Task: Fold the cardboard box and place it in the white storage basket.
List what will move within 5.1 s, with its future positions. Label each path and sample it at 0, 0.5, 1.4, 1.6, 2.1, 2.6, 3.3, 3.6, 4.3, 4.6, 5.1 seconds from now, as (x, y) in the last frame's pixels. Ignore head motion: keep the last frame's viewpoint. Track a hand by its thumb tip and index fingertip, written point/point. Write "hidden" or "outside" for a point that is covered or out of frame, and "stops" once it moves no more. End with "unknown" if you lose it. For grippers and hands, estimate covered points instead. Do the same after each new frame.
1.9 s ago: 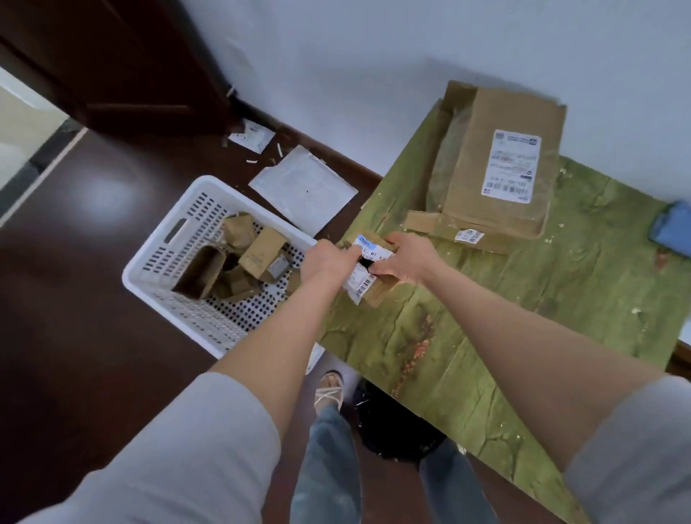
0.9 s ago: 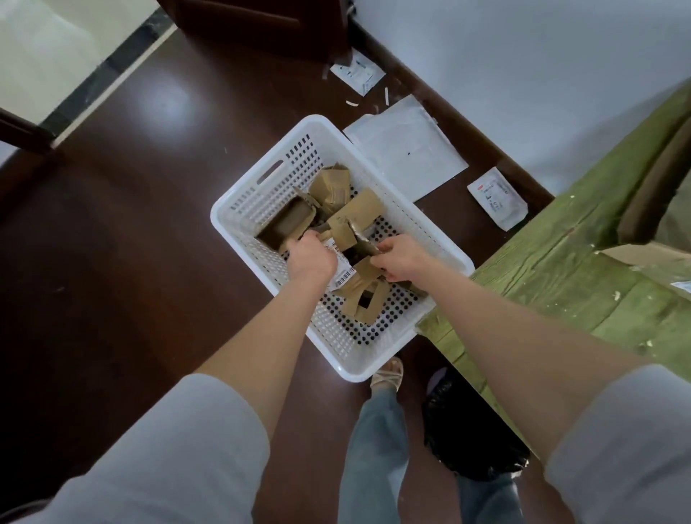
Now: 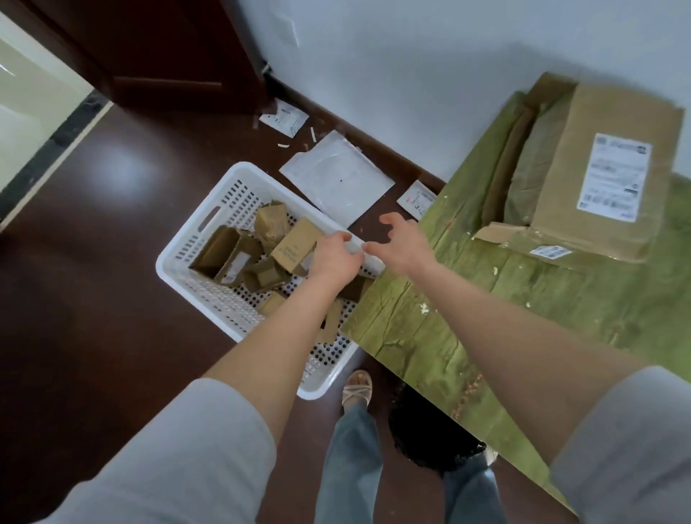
large cardboard box with shipping label: (585, 173) (585, 173) (544, 172) (543, 175) (521, 193) (542, 160) (415, 142) (383, 183) (284, 207) (275, 273) (275, 273)
left hand: (361, 248)/(347, 232) (486, 240)/(481, 224) (580, 235)/(525, 192) (586, 241)/(531, 215) (562, 252)/(526, 236) (555, 237)/(551, 226) (377, 210)/(400, 171) (324, 227)/(348, 188) (290, 284)/(295, 268) (281, 288)/(283, 275) (291, 283)/(295, 274)
right hand: (362, 244)/(381, 216) (500, 222)/(512, 193) (626, 238)/(643, 240) (624, 243)/(624, 248) (606, 250)/(606, 262) (592, 256)/(587, 260) (454, 172)/(470, 182) (400, 191)/(401, 209) (332, 248)/(332, 244) (316, 257)/(325, 244) (331, 251)/(336, 234)

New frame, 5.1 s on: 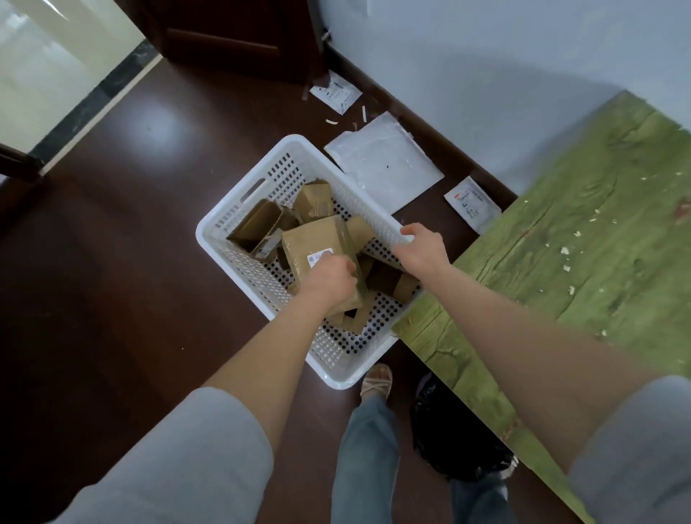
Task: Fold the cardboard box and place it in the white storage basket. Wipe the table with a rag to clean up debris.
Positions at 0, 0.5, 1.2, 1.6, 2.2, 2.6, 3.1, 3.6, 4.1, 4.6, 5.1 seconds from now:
blue rag: outside outside outside outside outside outside outside (638, 310) outside (647, 268) outside
left hand: (349, 273)/(352, 263) (496, 269)/(499, 251) (672, 331)/(672, 289) outside outside outside outside (689, 332)/outside (673, 315)/(681, 272) (535, 289)/(519, 267) (555, 255)/(552, 219)
right hand: (398, 244)/(402, 227) (530, 262)/(552, 233) outside outside outside outside outside outside outside outside outside

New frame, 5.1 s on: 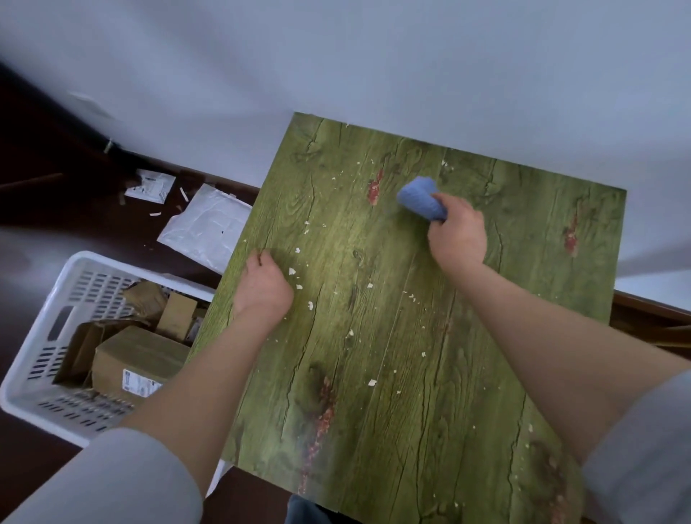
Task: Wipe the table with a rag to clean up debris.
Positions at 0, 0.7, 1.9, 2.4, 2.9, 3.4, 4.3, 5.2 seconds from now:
blue rag: (425, 201) (434, 166) (382, 179) (373, 141) (308, 204) (330, 127) (319, 112) (296, 170)
left hand: (272, 283)/(263, 249) (264, 271)/(265, 258) (277, 265)/(272, 235) (259, 232)/(265, 216) (261, 228)/(265, 212) (261, 228)/(267, 211) (255, 228)/(253, 201) (257, 232)/(256, 208)
right hand: (443, 218)/(437, 189) (439, 181)/(433, 156) (395, 193)/(393, 169) (390, 157)/(389, 134) (321, 206)/(311, 203) (348, 132)/(338, 116) (339, 120)/(336, 105) (314, 186)/(297, 166)

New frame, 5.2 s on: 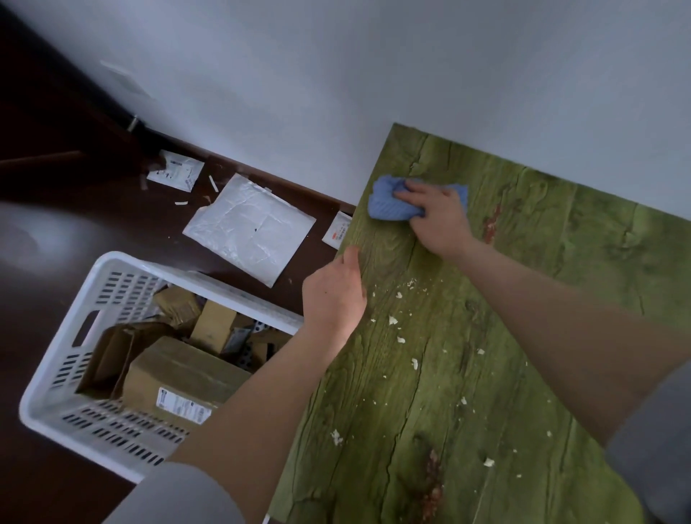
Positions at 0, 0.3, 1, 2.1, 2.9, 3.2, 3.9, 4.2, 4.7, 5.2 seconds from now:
blue rag: (405, 199) (390, 277) (396, 280) (437, 257) (510, 281) (530, 316) (601, 307) (434, 312) (511, 236) (448, 279)
left hand: (356, 272)/(353, 240) (356, 287)/(351, 241) (339, 328)/(337, 279) (330, 353)/(322, 311) (369, 358)/(370, 312) (390, 365)/(387, 343) (355, 360)/(343, 320) (340, 357)/(322, 319) (332, 336)/(322, 300) (341, 345)/(332, 308)
right hand: (415, 215)/(394, 189) (398, 290)/(368, 274) (408, 298)/(384, 268) (464, 270)/(442, 243) (535, 307)/(519, 271) (536, 347)/(529, 309) (596, 336)/(596, 300) (447, 341)/(426, 303) (515, 247)/(515, 220) (469, 295)/(455, 264)

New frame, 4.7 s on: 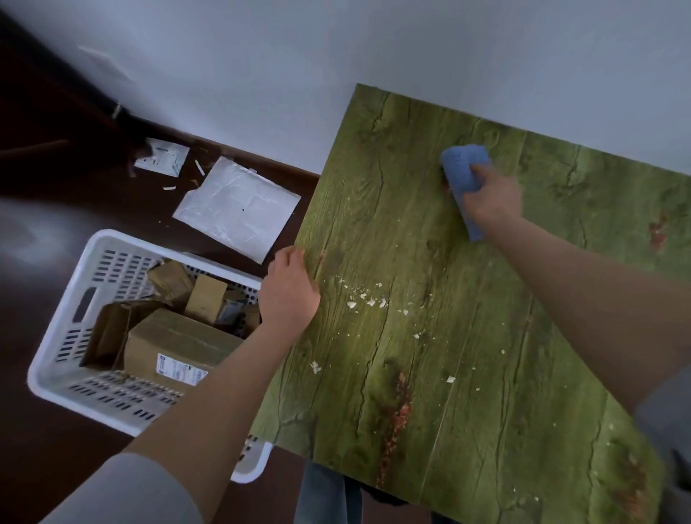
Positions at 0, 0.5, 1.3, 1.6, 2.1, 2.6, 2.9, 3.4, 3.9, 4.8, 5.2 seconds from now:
blue rag: (466, 179) (409, 219) (516, 270) (674, 271) (534, 334) (605, 354) (622, 407) (465, 363) (554, 410) (448, 378) (436, 269)
left hand: (307, 277)/(298, 247) (315, 283)/(307, 253) (402, 343)/(392, 307) (433, 363)/(421, 320) (431, 388)/(416, 346) (395, 419)/(382, 377) (387, 424)/(370, 381) (379, 427)/(364, 385) (390, 442)/(375, 395) (360, 439)/(344, 395) (329, 408)/(310, 365)
right hand: (469, 188)/(470, 165) (427, 231)/(415, 205) (533, 294)/(526, 257) (680, 301)/(686, 257) (540, 363)/(534, 320) (605, 387)/(622, 346) (604, 428)/(635, 395) (469, 389)/(475, 341) (551, 439)/(561, 396) (432, 404)/(458, 356) (451, 293)/(447, 255)

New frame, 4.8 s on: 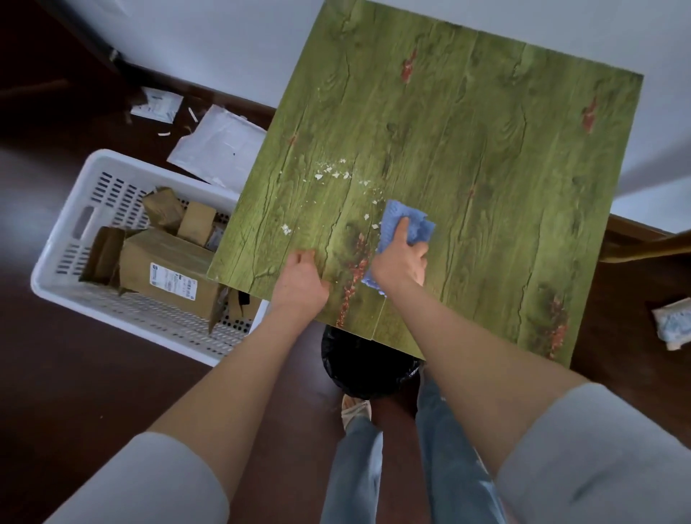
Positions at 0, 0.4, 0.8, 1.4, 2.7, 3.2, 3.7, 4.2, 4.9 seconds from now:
blue rag: (399, 234) (388, 133) (323, 155) (353, 41) (332, 131) (330, 236) (344, 220) (344, 210) (355, 232)
left hand: (320, 278)/(309, 249) (294, 254)/(280, 222) (288, 246)/(271, 216) (272, 240)/(253, 208) (274, 260)/(256, 230) (285, 263)/(276, 234) (290, 261)/(293, 273) (276, 307)/(276, 304) (306, 368)/(306, 367)
right hand: (385, 256)/(409, 216) (401, 154)/(399, 124) (334, 170)/(315, 152) (373, 58)/(362, 32) (346, 147)/(325, 126) (339, 237)/(317, 244) (360, 228)/(336, 213) (337, 220)/(337, 197) (294, 341)/(290, 339)

